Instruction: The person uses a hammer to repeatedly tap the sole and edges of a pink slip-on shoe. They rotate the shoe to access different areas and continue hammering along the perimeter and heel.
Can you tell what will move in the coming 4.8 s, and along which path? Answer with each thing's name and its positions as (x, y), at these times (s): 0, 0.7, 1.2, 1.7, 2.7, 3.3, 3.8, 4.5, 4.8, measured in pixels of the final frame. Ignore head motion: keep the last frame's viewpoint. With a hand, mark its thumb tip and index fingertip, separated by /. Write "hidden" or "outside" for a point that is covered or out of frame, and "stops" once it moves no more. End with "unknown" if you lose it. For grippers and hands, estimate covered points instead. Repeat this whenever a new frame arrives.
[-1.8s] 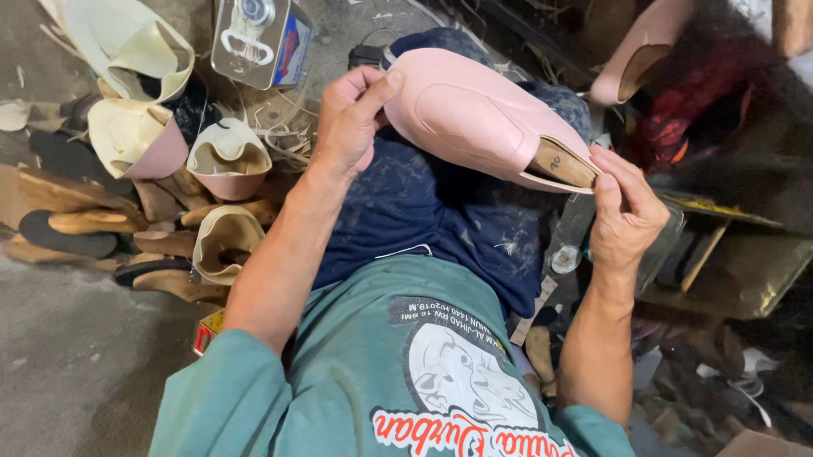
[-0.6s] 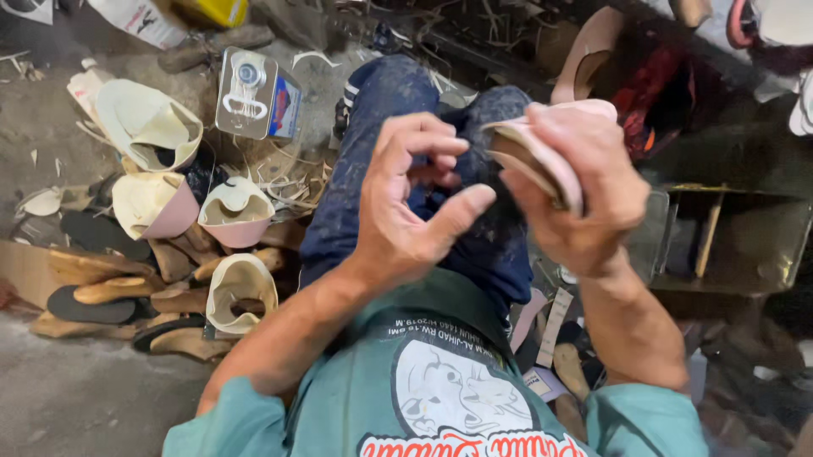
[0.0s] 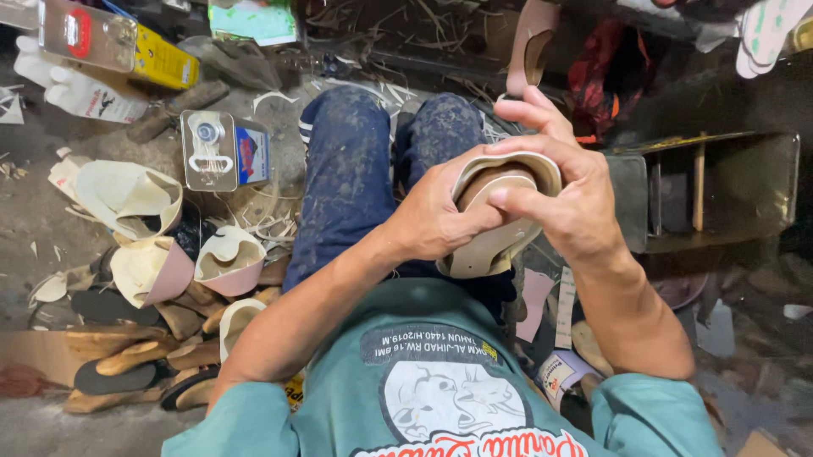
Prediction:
pink slip-on shoe on wooden last: (502, 206) (318, 183) (264, 160) (267, 108) (399, 209) (381, 190) (336, 142) (305, 229) (323, 235)
dark metal lasting pincers: hidden hidden hidden hidden (523, 309) (521, 288) (481, 261) (468, 273) (464, 277)
left hand: (508, 214)/(520, 172) (240, 207)/(230, 123) (233, 181)/(204, 115) (280, 119)/(260, 66) (431, 258)/(462, 224) (415, 255)/(441, 189) (373, 174)/(350, 119) (132, 226)/(149, 150) (156, 220)/(182, 156)
right hand: (493, 199)/(492, 162) (443, 248)/(451, 170) (476, 83)/(489, 30) unknown

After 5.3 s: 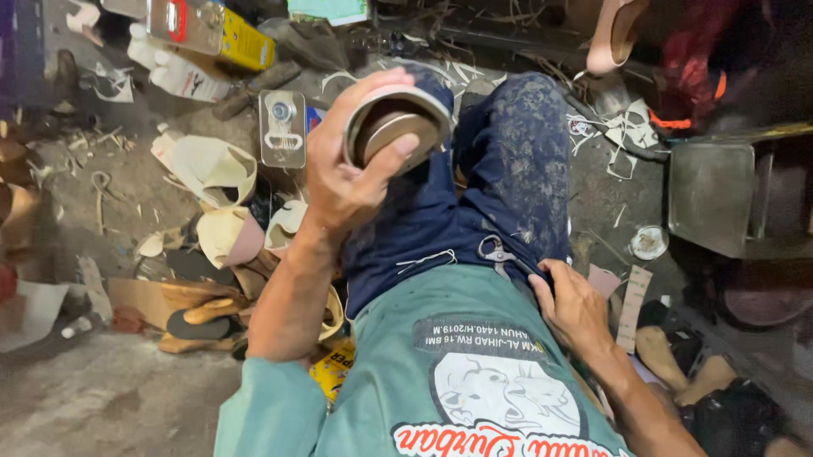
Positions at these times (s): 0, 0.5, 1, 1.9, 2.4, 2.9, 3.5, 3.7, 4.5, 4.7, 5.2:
pink slip-on shoe on wooden last: (396, 124) (432, 146) (454, 190) (426, 123) (416, 104) (404, 73) (411, 100) (404, 112) (392, 163) (423, 199) (428, 200)
dark metal lasting pincers: (514, 267) (575, 249) (568, 296) (513, 207) (525, 200) (486, 146) (493, 197) (490, 201) (532, 265) stops
left hand: (412, 148)/(397, 90) (472, 182)/(460, 127) (486, 249)/(516, 203) (451, 167)/(450, 104) (438, 155)/(444, 88) (417, 114)/(408, 33) (419, 148)/(409, 79) (416, 192)/(398, 78) (459, 208)/(391, 135) (482, 281)/(450, 228) (460, 292)/(455, 277)
right hand: (537, 288)/(544, 275) (564, 281)/(546, 249) (572, 355)/(546, 306) (513, 252)/(509, 234) (529, 250)/(533, 279) (483, 182)/(485, 205) (486, 230)/(477, 229) (490, 232)/(488, 239) (534, 310)/(534, 254) (576, 254)/(566, 213) (551, 245)/(548, 213)

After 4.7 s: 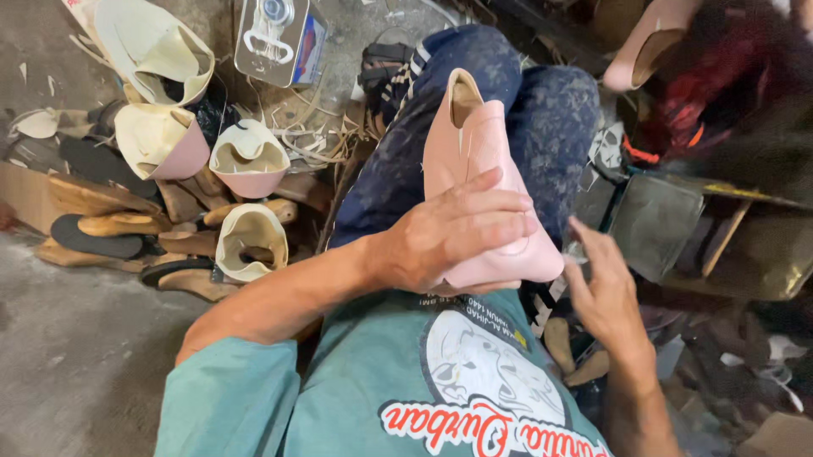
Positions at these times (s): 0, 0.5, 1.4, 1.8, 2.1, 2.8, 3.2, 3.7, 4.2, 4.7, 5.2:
pink slip-on shoe on wooden last: (483, 190) (482, 191) (513, 142) (515, 144) (511, 144) (510, 153) (509, 155) (503, 150) (506, 141) (499, 144) (495, 142)
wooden-handled cobbler's hammer: hidden hidden outside (629, 140) (621, 144) (631, 126) (598, 150) (542, 212) stops
left hand: (518, 291)/(519, 235) (492, 297)/(500, 284) (546, 90)/(547, 62) (545, 97)/(549, 68) (541, 95)/(548, 65) (528, 93)/(549, 62) (558, 83)/(557, 58) (538, 95)/(531, 47) (529, 91)/(527, 49) (519, 122)/(534, 49) (523, 117)/(540, 48)
right hand: (570, 267)/(573, 226) (551, 253)/(556, 221) (782, 22)/(788, 26) (580, 166)/(582, 158) (581, 159)/(579, 161) (593, 147)/(599, 177) (581, 165)/(575, 190) outside outside (551, 97)/(545, 104) (546, 96)/(544, 102)

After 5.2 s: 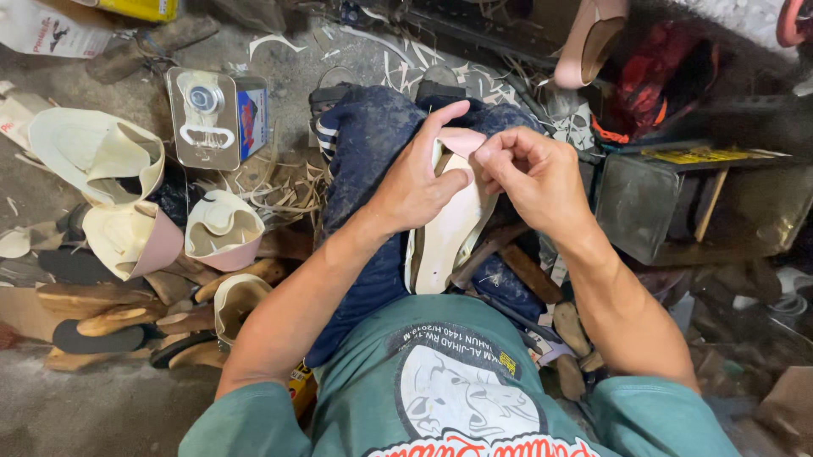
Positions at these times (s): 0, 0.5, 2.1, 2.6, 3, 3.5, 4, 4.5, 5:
pink slip-on shoe on wooden last: (447, 213) (454, 214) (453, 195) (437, 215) (464, 258) (439, 193) (442, 200) (455, 213) (465, 199)
dark metal lasting pincers: (518, 317) (518, 317) (518, 317) (518, 317) (549, 328) (544, 267) (543, 268) (545, 267) (582, 296)
left hand: (469, 185)/(471, 111) (465, 183)/(470, 112) (395, 234)/(398, 162) (414, 271)/(467, 196) (442, 311)/(493, 233) (418, 214)/(471, 165) (414, 224)/(469, 168) (414, 240)/(482, 180) (460, 249)/(486, 211)
right hand: (487, 158)/(486, 163) (518, 265)/(541, 251) unknown

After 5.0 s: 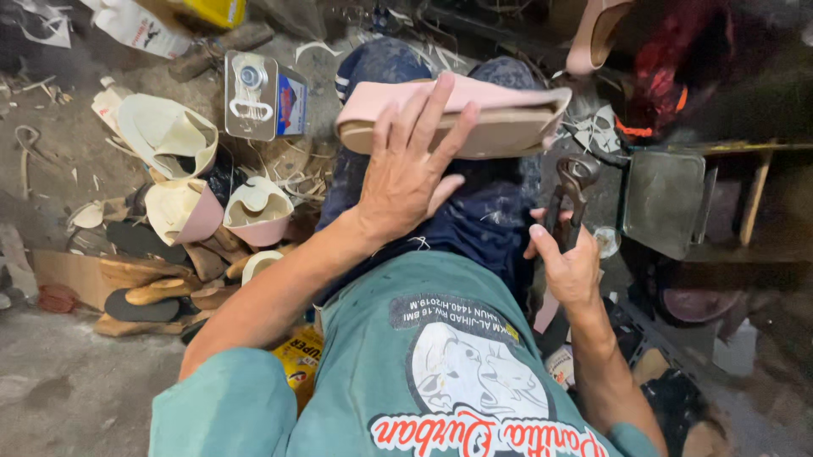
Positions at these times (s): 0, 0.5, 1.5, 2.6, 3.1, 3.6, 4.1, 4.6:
pink slip-on shoe on wooden last: (455, 119) (447, 114) (486, 185) (450, 63) (438, 120) (455, 130) (453, 162) (454, 155)
dark metal lasting pincers: (568, 209) (528, 221) (564, 317) (522, 291) (515, 198) (515, 184) (513, 218) (506, 215)
left hand: (455, 184)/(467, 115) (396, 150)/(364, 79) (529, 238)/(544, 194) (493, 116)/(401, 2) (383, 150)/(341, 109) (481, 168)/(489, 99) (478, 179)/(501, 152) (477, 180)/(493, 140)
right hand: (538, 235)/(536, 223) (529, 240)/(514, 221) (568, 352)/(565, 367) (536, 309)/(515, 291) (511, 242)/(504, 231) (519, 232)/(516, 208) (523, 272)/(526, 243) (526, 270)/(536, 250)

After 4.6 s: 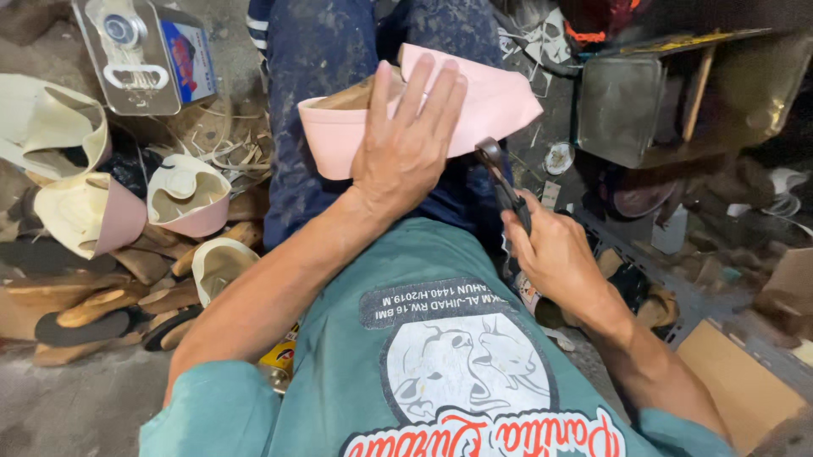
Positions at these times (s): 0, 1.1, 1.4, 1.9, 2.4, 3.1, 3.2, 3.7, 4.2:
pink slip-on shoe on wooden last: (419, 112) (410, 86) (415, 100) (416, 76) (407, 79) (409, 75) (409, 68) (419, 57) (423, 51)
dark metal lasting pincers: (506, 193) (524, 161) (534, 161) (534, 137) (489, 158) (500, 134) (499, 123) (502, 116) (497, 107)
left hand: (450, 138)/(464, 87) (445, 125)/(458, 54) (435, 141)/(465, 78) (455, 114)/(463, 53) (449, 121)/(455, 52) (445, 119)/(456, 47) (450, 107)/(461, 40) (462, 97)/(477, 38) (461, 89)/(475, 19)
right hand: (511, 226)/(517, 201) (529, 190)/(524, 147) (540, 190)/(534, 176) (531, 171)/(512, 154) (496, 198)/(493, 155) (502, 174)/(500, 155) (500, 161)/(498, 150) (510, 158)/(506, 152) (495, 130)/(489, 146)

